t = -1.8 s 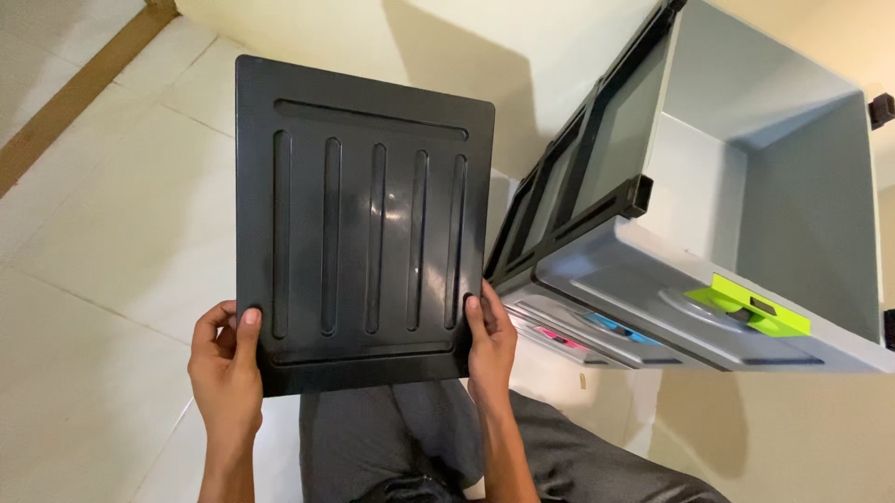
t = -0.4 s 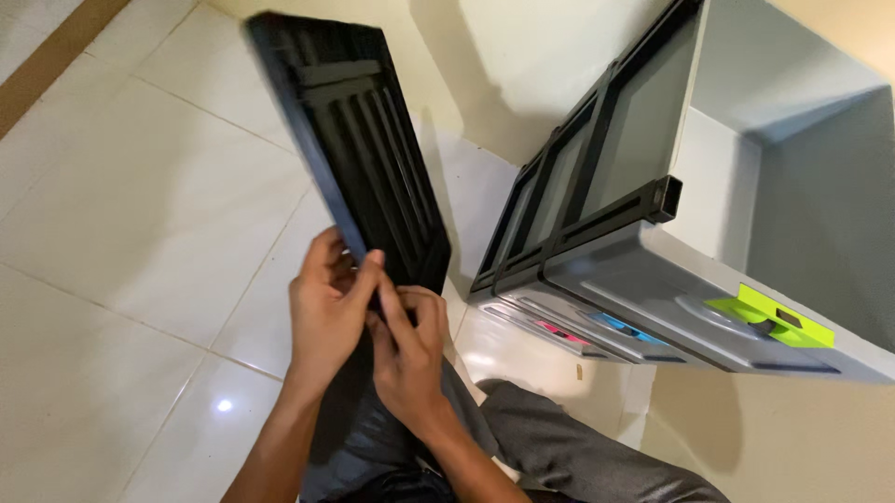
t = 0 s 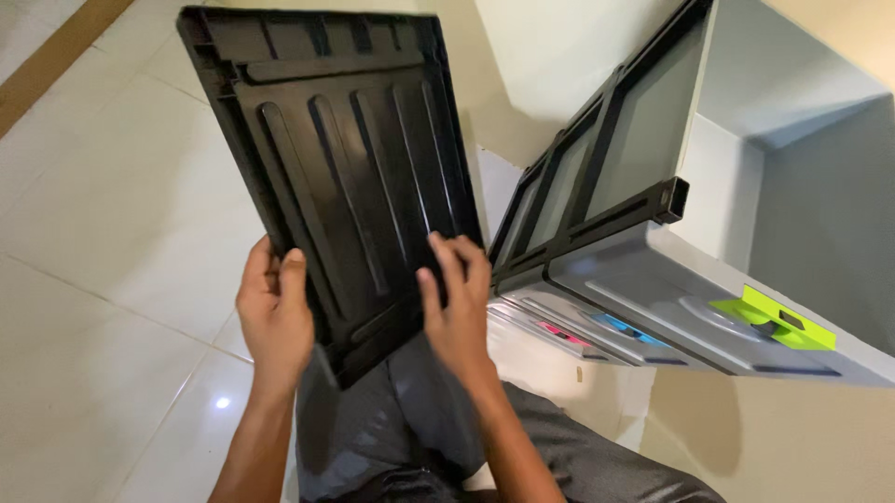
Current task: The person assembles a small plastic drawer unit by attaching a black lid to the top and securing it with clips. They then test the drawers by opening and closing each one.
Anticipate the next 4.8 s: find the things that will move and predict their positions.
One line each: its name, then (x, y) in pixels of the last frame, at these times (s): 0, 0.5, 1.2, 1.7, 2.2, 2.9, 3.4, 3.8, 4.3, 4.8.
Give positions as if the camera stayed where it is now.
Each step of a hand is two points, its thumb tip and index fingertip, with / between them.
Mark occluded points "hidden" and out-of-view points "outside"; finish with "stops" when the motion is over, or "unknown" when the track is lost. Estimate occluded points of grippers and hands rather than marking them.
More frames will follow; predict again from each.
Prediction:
black grooved plastic lid: (347, 182) (353, 210) (350, 216) (338, 197) (391, 180) (438, 186) (418, 201) (390, 195) (423, 166) (530, 156)
left hand: (295, 254)/(292, 230) (247, 266)/(256, 246) (238, 260)/(256, 245) (219, 250)/(252, 242) (282, 234)/(257, 205) (456, 315)/(440, 234) (366, 300)/(368, 255) (279, 307)/(306, 255) (248, 287)/(278, 221) (311, 250)/(353, 213)
right hand: (424, 273)/(435, 237) (485, 266)/(469, 267) (497, 266)/(475, 264) (502, 275)/(476, 259) (513, 289)/(512, 252) (444, 334)/(476, 263) (385, 404)/(394, 307) (483, 322)/(530, 268) (546, 337)/(601, 275) (637, 388)/(759, 329)

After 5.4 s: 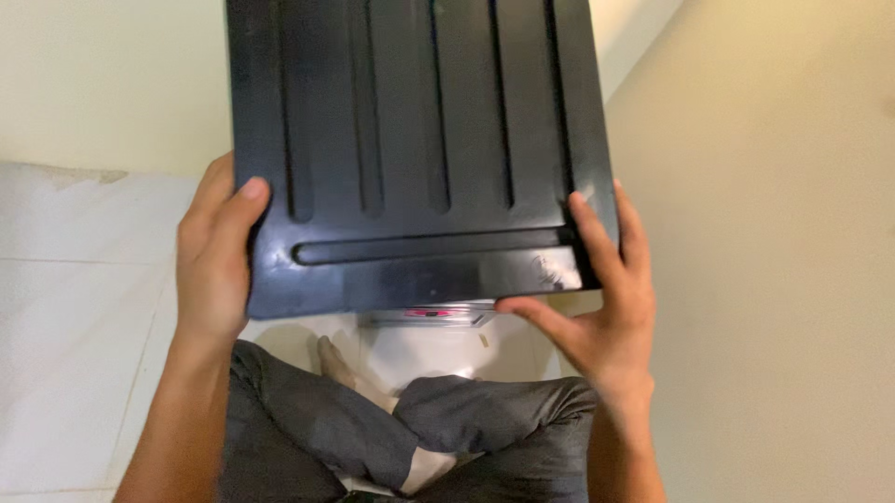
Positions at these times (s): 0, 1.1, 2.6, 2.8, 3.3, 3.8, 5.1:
black grooved plastic lid: (427, 91) (472, 69) (481, 82) (482, 84) (484, 85) (481, 80) (470, 88)
left hand: (253, 187)/(273, 148) (332, 110)/(361, 102) (361, 237)/(365, 189) (368, 238)/(373, 193) (365, 240)/(367, 195) (362, 250)/(365, 197) (359, 257)/(361, 208)
right hand: (497, 309)/(576, 198) (536, 242)/(601, 156) (411, 243)/(413, 195) (404, 242)/(402, 193) (408, 244)/(399, 197) (406, 251)/(397, 201) (406, 270)/(393, 218)

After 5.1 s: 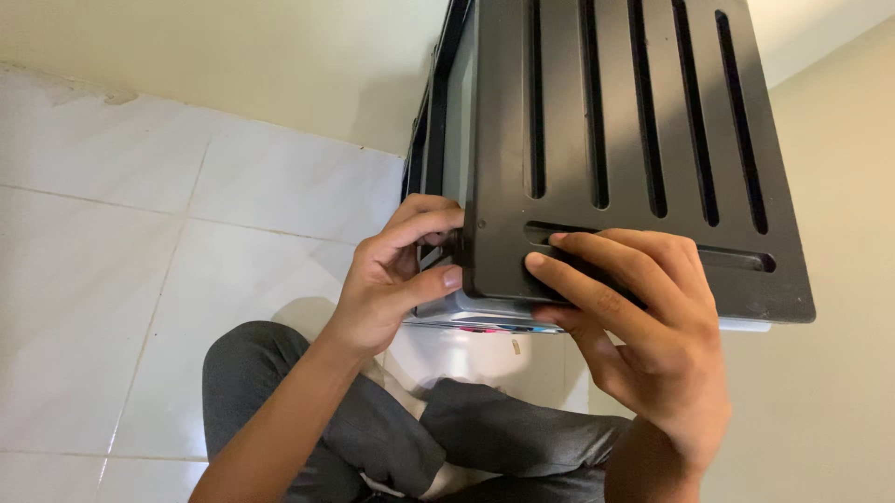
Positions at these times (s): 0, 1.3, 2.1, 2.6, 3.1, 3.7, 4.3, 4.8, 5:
black grooved plastic lid: (632, 105) (636, 97) (634, 103) (631, 102) (639, 96) (646, 103) (650, 158) stops
gray plastic drawer unit with black frame: (454, 175) (454, 175) (454, 175) (454, 175) (454, 175) (503, 312) (517, 286) stops
left hand: (458, 279)/(466, 223) (470, 268)/(474, 230) (453, 260)/(465, 225) (452, 265)/(462, 218) (437, 215)/(422, 197) (450, 231)/(438, 238) (483, 291)/(459, 284) (454, 185)/(410, 106) (446, 187)/(422, 115)
right hand: (529, 314)/(537, 259) (535, 305)/(538, 248) (536, 318)/(535, 261) (536, 304)/(534, 256) (471, 349)/(490, 332) (440, 349)/(522, 316) (498, 366)/(598, 376) (505, 383)/(565, 377) (510, 384)/(579, 381)

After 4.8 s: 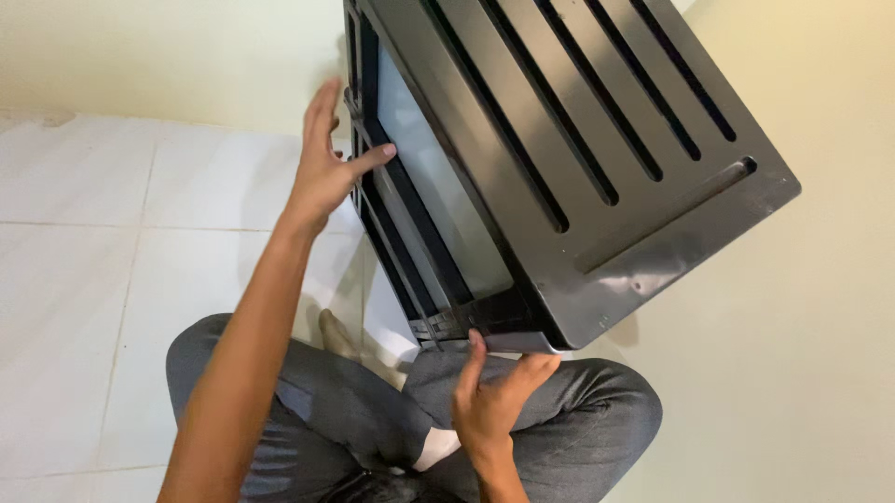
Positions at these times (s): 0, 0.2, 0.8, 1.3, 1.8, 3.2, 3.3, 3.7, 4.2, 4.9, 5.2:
black grooved plastic lid: (573, 91) (568, 86) (539, 81) (459, 46) (449, 31) (460, 57) (458, 56) (494, 68) (497, 70) (511, 73) (519, 74)
gray plastic drawer unit with black frame: (450, 231) (451, 230) (430, 230) (436, 247) (431, 242) (422, 244) stops
left hand: (395, 154)/(338, 80) (387, 156)/(353, 88) (370, 187)/(303, 121) (348, 231)/(252, 196) (366, 245)/(261, 225) (613, 248)/(654, 215) (611, 239)/(661, 199) (638, 240)/(672, 206) (640, 226)/(666, 204) (619, 247)/(665, 200) (605, 251)/(656, 197)
right hand: (473, 340)/(527, 323) (475, 339)/(538, 323) (521, 332)/(568, 307) (545, 298)/(590, 253) (556, 260)/(594, 211) (615, 245)/(684, 199) (612, 246)/(689, 198) (605, 254)/(661, 237) (605, 256)/(632, 234) (595, 252)/(630, 226) (597, 250)/(630, 229)

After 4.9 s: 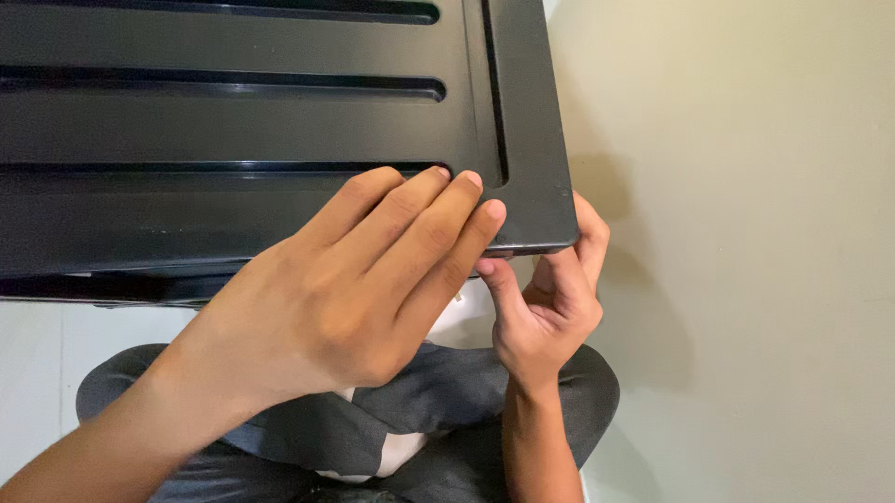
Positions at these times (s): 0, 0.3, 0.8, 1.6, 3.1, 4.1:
black grooved plastic lid: (238, 45) (245, 44) (240, 44) (227, 41) (217, 49) (216, 70)
gray plastic drawer unit with black frame: (168, 289) (168, 289) (168, 289) (168, 289) (237, 298) (277, 292)
left hand: (447, 261)/(481, 195) (433, 267)/(470, 192) (438, 276)/(482, 195) (435, 260)/(472, 199) (90, 322)/outside (21, 290)/(33, 287)
right hand: (476, 254)/(512, 217) (478, 250)/(512, 220) (474, 255)/(521, 224) (454, 268)/(551, 212) (368, 311)/(389, 306) (156, 290)/(198, 274)

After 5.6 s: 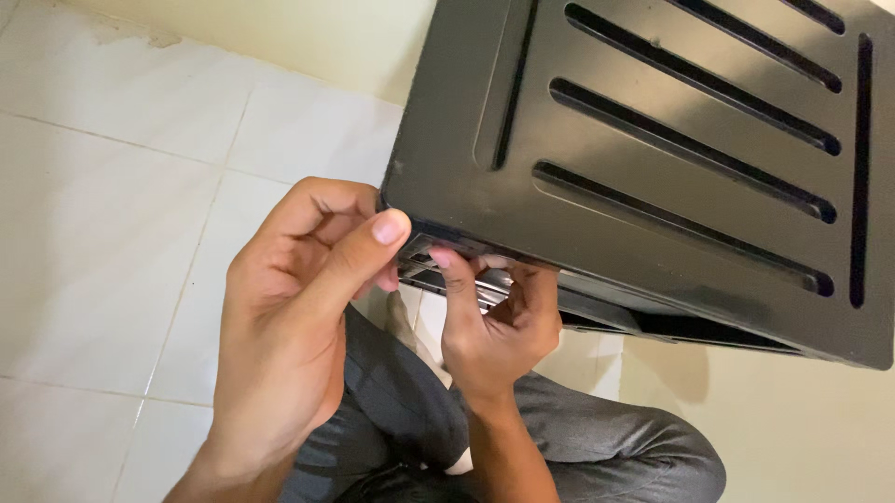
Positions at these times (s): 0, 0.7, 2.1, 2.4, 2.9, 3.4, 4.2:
left hand: (386, 221)/(386, 219) (370, 217)/(379, 209) (405, 211)/(366, 217) (410, 236)/(379, 235) (417, 233)/(384, 237) (411, 243)/(336, 179) (437, 246)/(433, 197)
right hand: (444, 254)/(490, 233) (439, 254)/(479, 239) (437, 254)/(462, 243) (435, 255)/(457, 237) (434, 258)/(457, 251) (458, 273)/(494, 262) (446, 247)/(486, 212)

